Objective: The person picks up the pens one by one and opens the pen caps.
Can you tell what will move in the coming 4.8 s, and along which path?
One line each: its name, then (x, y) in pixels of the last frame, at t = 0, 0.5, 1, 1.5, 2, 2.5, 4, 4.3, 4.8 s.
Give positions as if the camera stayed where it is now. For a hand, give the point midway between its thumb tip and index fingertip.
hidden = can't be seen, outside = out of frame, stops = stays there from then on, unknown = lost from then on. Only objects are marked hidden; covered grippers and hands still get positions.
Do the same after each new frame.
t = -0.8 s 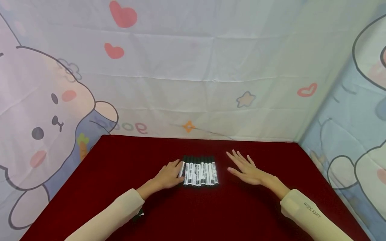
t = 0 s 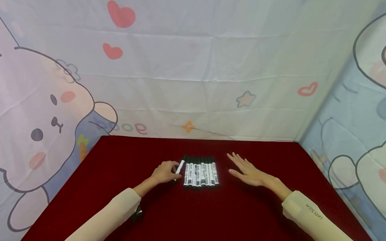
white marker pen: (179, 169) (175, 168) (173, 166) (181, 168) (190, 170) (193, 172) (195, 170) (196, 171) (196, 173)
black pen cap: (185, 157) (184, 158) (185, 157) (197, 162) (208, 164) (210, 167) (212, 170) stops
left hand: (180, 168) (176, 165) (174, 163) (182, 165) (190, 166) (192, 169) (197, 167) stops
right hand: (226, 159) (227, 160) (229, 159) (225, 159) (216, 158) (210, 164) (207, 168) stops

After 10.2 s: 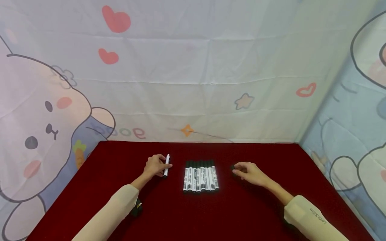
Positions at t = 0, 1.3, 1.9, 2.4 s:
black pen cap: (233, 168) (234, 161) (236, 158) hidden
left hand: (169, 160) (185, 168) (189, 171) unknown
right hand: (229, 167) (231, 161) (232, 156) unknown

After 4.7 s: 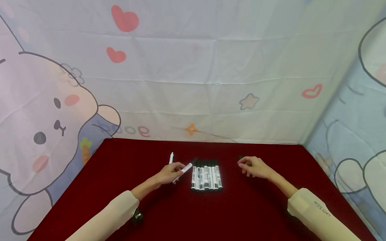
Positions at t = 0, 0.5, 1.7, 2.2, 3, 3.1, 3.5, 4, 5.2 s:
white marker pen: (183, 172) (189, 174) (199, 181) (204, 181) (202, 178) (202, 178) (202, 179) stops
black pen cap: (194, 161) (203, 168) (214, 179) (218, 181) stops
left hand: (184, 168) (189, 170) (198, 178) (204, 177) (205, 176) stops
right hand: (235, 162) (228, 166) (214, 175) (214, 181) stops

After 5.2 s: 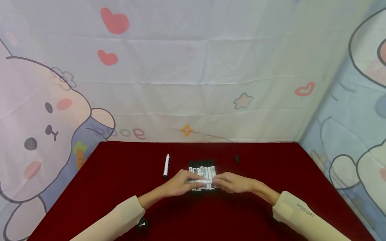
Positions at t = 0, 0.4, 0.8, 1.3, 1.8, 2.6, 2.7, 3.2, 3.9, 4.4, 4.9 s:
white marker pen: (200, 181) (171, 167) (180, 174) (177, 179) (173, 177) (165, 166) (163, 164) (162, 161) (162, 163) stops
black pen cap: (214, 181) (228, 177) (240, 174) (236, 176) (236, 177) (236, 179) (236, 179) (234, 181) stops
left hand: (203, 178) (174, 165) (180, 172) (179, 175) (177, 172) (168, 160) (167, 159) (164, 156) (164, 158) stops
right hand: (212, 181) (241, 171) (236, 173) (232, 175) (232, 175) (232, 178) (232, 178) (231, 179) (231, 181) stops

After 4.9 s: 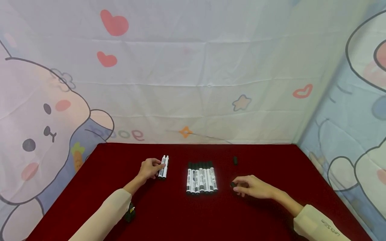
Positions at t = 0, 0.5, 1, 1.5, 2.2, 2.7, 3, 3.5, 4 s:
black pen cap: (233, 185) (234, 185) (236, 177) (240, 161) (242, 157) (240, 158) stops
left hand: (164, 162) (164, 159) (171, 163) (182, 171) (187, 176) (188, 175) (188, 176) (187, 176) (185, 178)
right hand: (230, 184) (231, 183) (232, 177) (235, 160) (237, 155) stops

